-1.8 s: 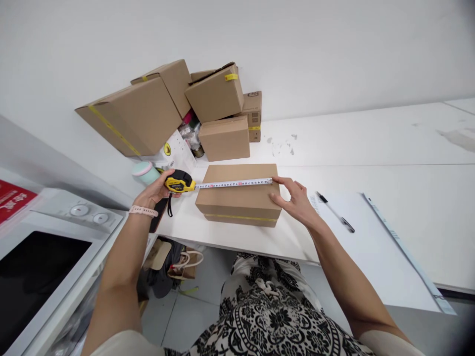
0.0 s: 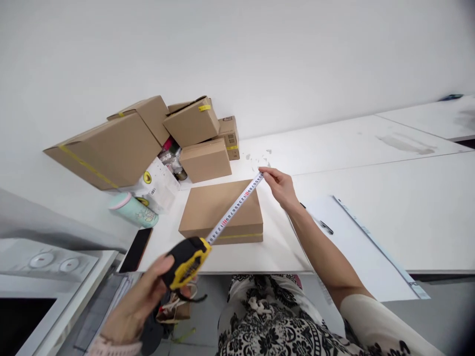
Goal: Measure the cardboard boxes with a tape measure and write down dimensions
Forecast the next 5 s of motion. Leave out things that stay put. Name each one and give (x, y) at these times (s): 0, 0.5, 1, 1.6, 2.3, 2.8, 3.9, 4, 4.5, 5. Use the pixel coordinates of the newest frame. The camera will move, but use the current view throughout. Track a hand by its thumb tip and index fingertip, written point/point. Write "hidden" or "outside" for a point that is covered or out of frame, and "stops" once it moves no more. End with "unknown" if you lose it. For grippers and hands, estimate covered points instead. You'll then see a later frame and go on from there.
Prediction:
yellow and black tape measure: (186, 262) (264, 293) (263, 288) (228, 288) (153, 250) (222, 285) (211, 294) (211, 294) (210, 300) (170, 224)
left hand: (176, 255)/(191, 260) (265, 297)/(270, 276) (254, 283)/(272, 277) (227, 314)/(229, 259) (146, 260)/(148, 241) (197, 302)/(227, 265) (197, 279)/(223, 291) (199, 280)/(226, 295) (200, 289)/(221, 268) (184, 238)/(149, 208)
right hand: (262, 172)/(258, 170) (250, 176)/(245, 175) (252, 181)/(244, 180) (271, 173)/(265, 171) (275, 217)/(272, 199) (262, 203)/(259, 185) (243, 178)/(237, 176) (242, 178)/(237, 177) (245, 175)/(239, 174) (269, 215)/(262, 202)

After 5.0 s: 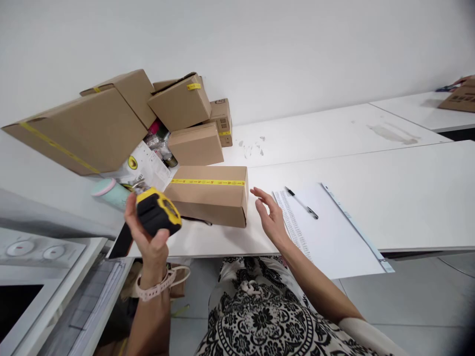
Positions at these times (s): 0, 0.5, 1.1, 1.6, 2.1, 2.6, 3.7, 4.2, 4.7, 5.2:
yellow and black tape measure: (158, 213) (156, 218) (190, 186) (199, 176) (194, 179) stops
plain cardboard box with yellow tape stripe: (209, 195) (209, 194) (213, 185) stops
black and clear pen: (301, 203) (301, 203) (291, 192) (306, 193) (315, 186) (317, 184) stops
left hand: (170, 226)/(133, 196) (142, 218)/(154, 204) (203, 195)/(184, 175) (210, 177)/(193, 167) (298, 220)/(298, 209) (299, 217)/(295, 204) stops
right hand: (258, 202)/(252, 190) (245, 217)/(249, 193) (292, 186)/(289, 185) (299, 181)/(297, 176) (306, 176)/(299, 186) (293, 185)/(295, 189) (291, 192)/(298, 194) stops

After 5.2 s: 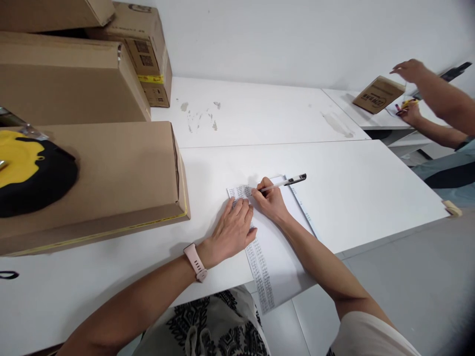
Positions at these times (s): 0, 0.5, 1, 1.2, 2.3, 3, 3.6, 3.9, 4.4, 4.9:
black and clear pen: (281, 184) (282, 183) (282, 183) (282, 183) (282, 182) (283, 182) (279, 194) (292, 185) (279, 189) (265, 196)
right hand: (251, 190)/(260, 194) (252, 191)/(260, 193) (253, 190)/(261, 193) (253, 190)/(261, 194) (253, 190)/(261, 193) (254, 189)/(262, 192) (259, 179)/(260, 178) (259, 178)/(260, 183) (274, 177)/(265, 170) (271, 182)/(258, 175)

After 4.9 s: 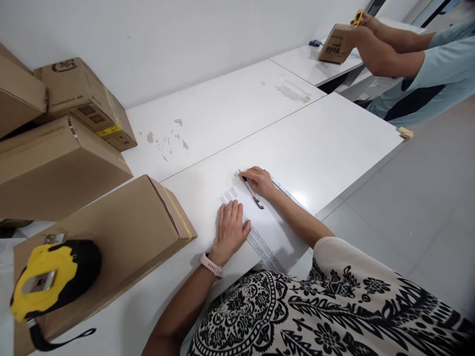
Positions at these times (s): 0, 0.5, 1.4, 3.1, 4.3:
yellow and black tape measure: (56, 278) (56, 278) (78, 289) hidden outside
plain cardboard box with yellow tape stripe: (105, 257) (105, 257) (105, 257) (165, 344) (181, 274)
left hand: (247, 220)/(243, 205) (170, 266)/(146, 264) (111, 290)/(49, 285) unknown
right hand: (251, 178)/(238, 176) (250, 173)/(244, 162) (166, 266)/(152, 254) (223, 273)/(206, 236) (237, 314)/(252, 297)

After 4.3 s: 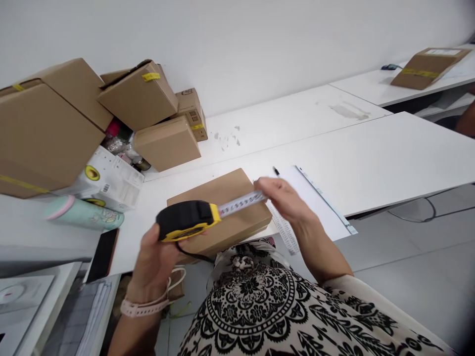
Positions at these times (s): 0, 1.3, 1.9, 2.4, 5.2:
yellow and black tape measure: (187, 220) (132, 243) (121, 256) (121, 257) (286, 277)
left hand: (160, 219)/(183, 212) (109, 243)/(126, 236) (94, 256)/(118, 250) (93, 258)/(115, 252) (298, 297)/(293, 273)
right hand: (258, 181)/(266, 200) (239, 190)/(237, 189) (239, 191)/(238, 189) (238, 189)/(238, 188) (297, 125)/(297, 134)

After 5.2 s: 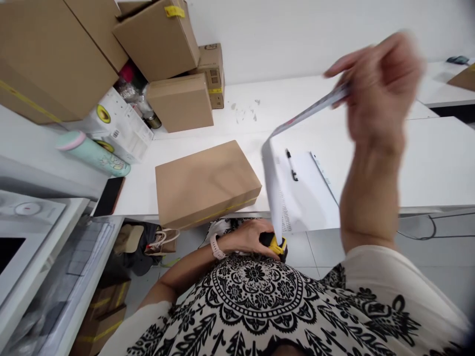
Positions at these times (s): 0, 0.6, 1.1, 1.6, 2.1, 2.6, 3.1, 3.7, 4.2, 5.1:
yellow and black tape measure: (274, 244) (109, 240) (94, 225) (81, 216) (88, 226) (85, 228) (89, 230) (135, 210) (127, 210) (119, 213)
left hand: (280, 262)/(280, 244) (123, 239)/(102, 241) (101, 225)/(86, 219) (86, 210)/(80, 216) (94, 229)/(82, 222) (93, 231)/(79, 223) (94, 234)/(85, 223) (141, 219)/(129, 209) (134, 216)/(127, 194) (126, 219)/(113, 210)

